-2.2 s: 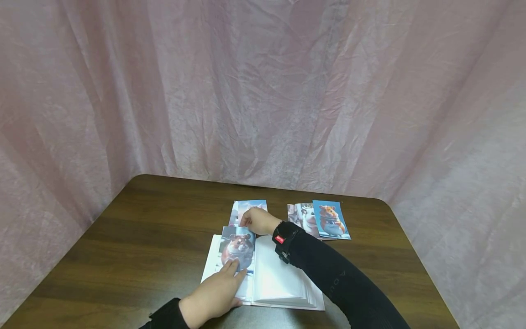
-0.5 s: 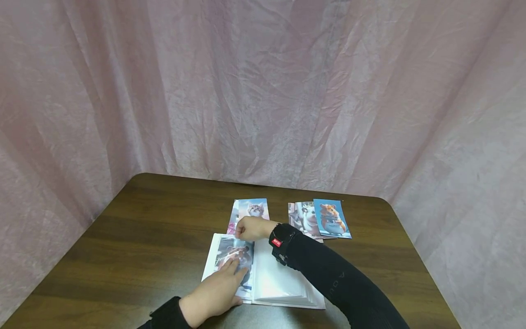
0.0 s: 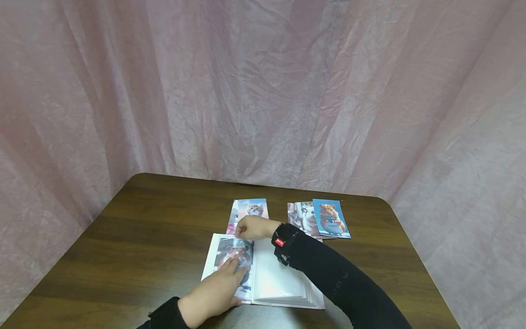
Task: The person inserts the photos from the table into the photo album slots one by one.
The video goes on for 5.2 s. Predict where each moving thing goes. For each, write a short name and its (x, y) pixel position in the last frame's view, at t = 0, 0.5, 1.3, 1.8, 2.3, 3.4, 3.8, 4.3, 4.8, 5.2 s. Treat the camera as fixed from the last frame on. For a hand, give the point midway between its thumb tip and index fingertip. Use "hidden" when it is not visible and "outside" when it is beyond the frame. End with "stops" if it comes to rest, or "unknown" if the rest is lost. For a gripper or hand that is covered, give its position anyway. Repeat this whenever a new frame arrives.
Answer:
blue hamster photo: (330, 218) (330, 218) (330, 218) (330, 218) (330, 218) (329, 218) (329, 218) (333, 211) (313, 199) (299, 203)
left hand: (243, 285) (258, 287) (272, 287) stops
right hand: (237, 237) (245, 231) (283, 215) (314, 212) (336, 217) (332, 222) (335, 223) (343, 211) (324, 202) (310, 204)

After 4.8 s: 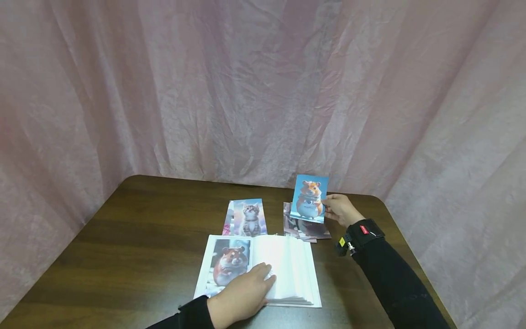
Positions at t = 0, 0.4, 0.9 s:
blue hamster photo: (309, 198) (295, 202) (284, 205)
right hand: (320, 201) (306, 204) (294, 207)

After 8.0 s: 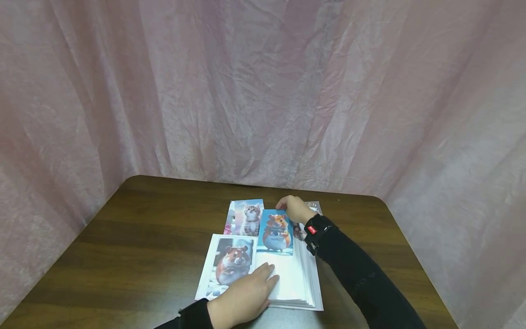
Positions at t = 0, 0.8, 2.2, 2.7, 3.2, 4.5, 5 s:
blue hamster photo: (276, 232) (275, 242) (275, 261) (275, 263) (274, 265) (274, 263) (268, 251)
white photo album page: (276, 268) (276, 268) (276, 268) (276, 268) (276, 268) (274, 265) (268, 258)
left hand: (272, 289) (272, 289) (273, 289) (273, 288) (274, 289) (276, 282) (276, 272)
right hand: (282, 210) (279, 216) (276, 233) (276, 235) (275, 237) (281, 222) (293, 217)

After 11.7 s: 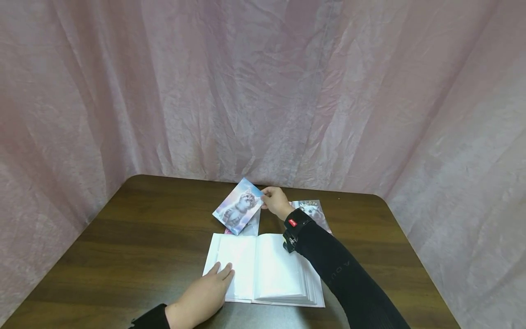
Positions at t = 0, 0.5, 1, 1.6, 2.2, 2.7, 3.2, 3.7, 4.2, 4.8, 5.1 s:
pastel kitten photo: (239, 207) (241, 213) (244, 215) (242, 220) (238, 241) (237, 248) (236, 253) (237, 253) (236, 259) (236, 266) (236, 266)
right hand: (258, 195) (258, 198) (259, 197) (253, 201) (245, 217) (245, 225) (244, 230) (236, 225) (237, 230) (234, 235) (233, 236)

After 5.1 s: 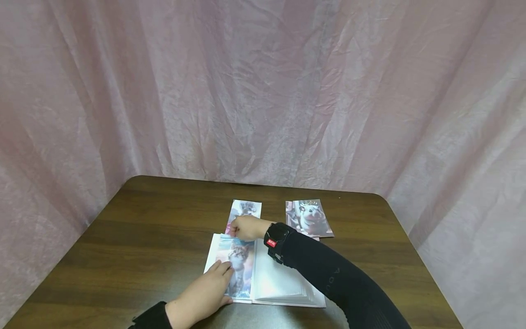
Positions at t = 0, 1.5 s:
right hand: (233, 235) (247, 211)

